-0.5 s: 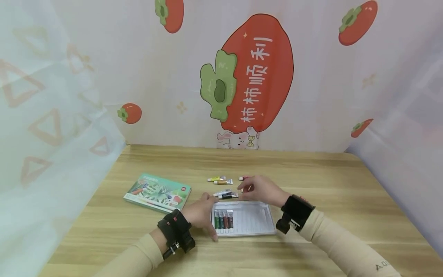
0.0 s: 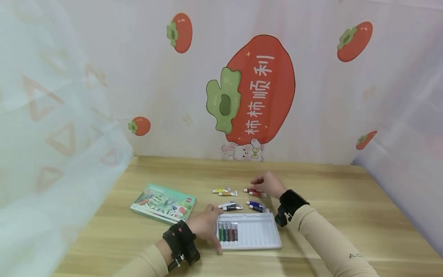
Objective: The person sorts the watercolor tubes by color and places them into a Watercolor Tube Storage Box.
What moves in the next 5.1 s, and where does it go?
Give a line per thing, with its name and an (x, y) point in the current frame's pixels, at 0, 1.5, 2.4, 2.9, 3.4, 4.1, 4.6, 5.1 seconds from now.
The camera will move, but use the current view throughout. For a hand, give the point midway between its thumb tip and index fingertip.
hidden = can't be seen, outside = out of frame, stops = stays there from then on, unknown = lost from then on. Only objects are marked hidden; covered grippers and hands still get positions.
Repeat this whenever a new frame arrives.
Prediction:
crimson red paint tube: (251, 190) (260, 186) (254, 194) (248, 199) (243, 220) (239, 233) stops
right hand: (250, 187) (258, 189) (254, 194) (245, 198) (238, 213) (232, 225) (234, 231) (234, 234)

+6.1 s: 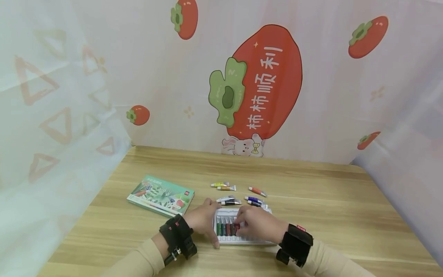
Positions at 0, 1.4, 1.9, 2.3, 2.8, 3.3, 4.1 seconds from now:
right hand: (233, 232) (255, 193) (258, 196) (261, 195) (259, 198) (259, 198) (260, 192)

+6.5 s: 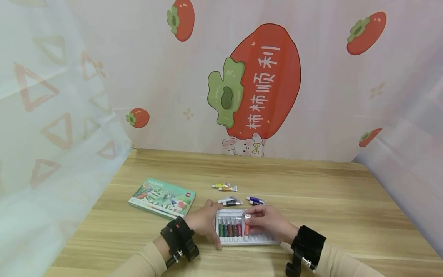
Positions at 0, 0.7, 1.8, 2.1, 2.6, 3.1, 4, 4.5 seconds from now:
right hand: (241, 221) (238, 225) (239, 231) (241, 229) (250, 199) stops

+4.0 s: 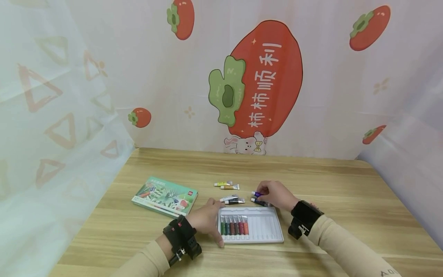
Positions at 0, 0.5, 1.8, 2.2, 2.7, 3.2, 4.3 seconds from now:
violet-blue paint tube: (258, 195) (257, 193) (258, 195) (259, 197) (255, 205) (254, 210) (254, 225)
right hand: (255, 198) (255, 198) (255, 190) (254, 191) (249, 197) (248, 202) (247, 219)

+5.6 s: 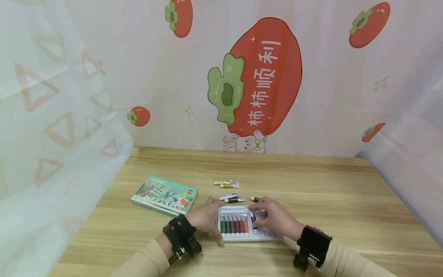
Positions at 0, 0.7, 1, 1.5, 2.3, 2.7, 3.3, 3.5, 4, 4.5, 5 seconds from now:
right hand: (248, 219) (247, 216) (247, 218) (247, 225) (246, 229) (253, 218) (260, 201) (260, 202) (259, 203) (260, 201) (262, 195)

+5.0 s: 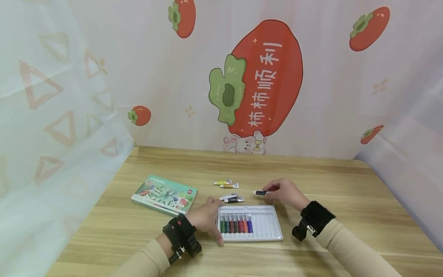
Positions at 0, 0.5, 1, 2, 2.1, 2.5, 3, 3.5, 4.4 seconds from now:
dark navy paint tube: (261, 192) (263, 189) (265, 198) (255, 225) (255, 225) (255, 226) (254, 224) (253, 221) (253, 221)
left hand: (222, 223) (222, 223) (221, 223) (222, 223) (221, 223) (222, 223) (222, 223) (220, 220) (219, 214)
right hand: (262, 195) (262, 189) (263, 190) (248, 216) (249, 217) (250, 221) (251, 225) (256, 218) (266, 221)

